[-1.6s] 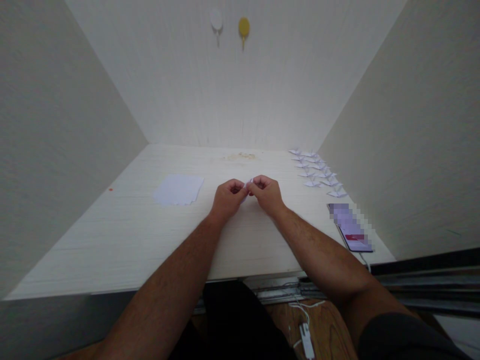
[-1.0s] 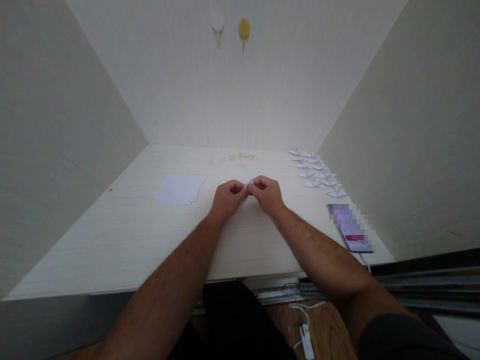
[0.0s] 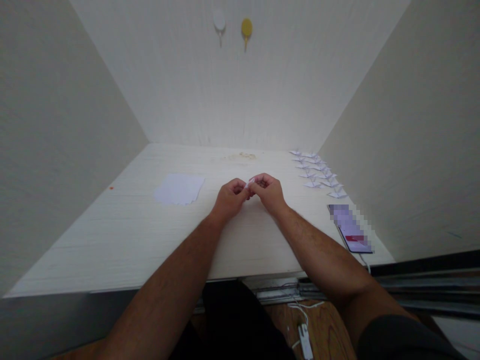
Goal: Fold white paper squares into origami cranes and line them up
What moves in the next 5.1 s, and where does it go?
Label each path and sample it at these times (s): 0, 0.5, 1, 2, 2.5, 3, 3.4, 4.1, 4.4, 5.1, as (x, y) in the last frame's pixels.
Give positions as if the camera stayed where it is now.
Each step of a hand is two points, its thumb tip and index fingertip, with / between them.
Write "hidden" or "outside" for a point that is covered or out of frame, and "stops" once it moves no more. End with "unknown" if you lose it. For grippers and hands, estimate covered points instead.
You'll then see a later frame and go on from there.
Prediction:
left hand: (253, 189)/(247, 192) (245, 183)/(239, 187) (249, 185)/(242, 188) (246, 190)/(242, 184) (246, 189)/(243, 186) (247, 191)/(244, 188) (246, 189)/(244, 189) (247, 190)/(239, 185) (249, 190)/(241, 184) (247, 188)/(243, 185)

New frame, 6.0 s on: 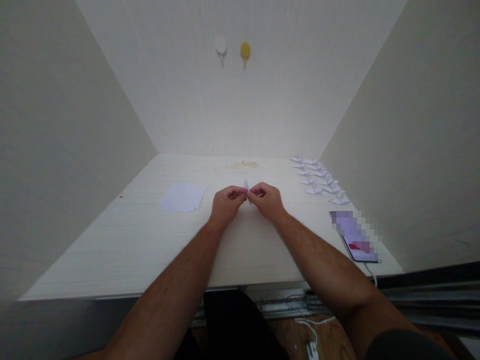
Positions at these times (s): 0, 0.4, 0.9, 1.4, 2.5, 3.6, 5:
white origami paper crane: (247, 191) (247, 194) (248, 200) (249, 201) (247, 204) (245, 192) (247, 196)

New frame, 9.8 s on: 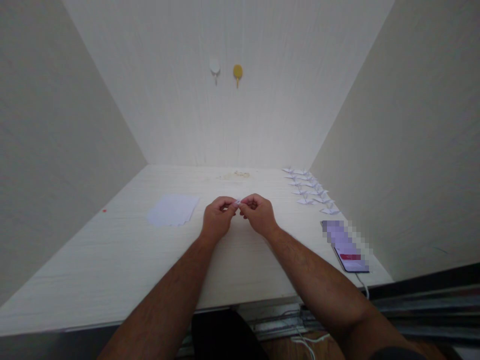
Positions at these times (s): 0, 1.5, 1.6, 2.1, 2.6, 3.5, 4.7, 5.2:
left hand: (239, 204)/(237, 204) (240, 202)/(236, 204) (240, 202)/(237, 204) (239, 200)/(236, 204) (244, 206)/(237, 196) (242, 207)/(239, 203) (244, 209)/(241, 201) (246, 211)/(238, 203)

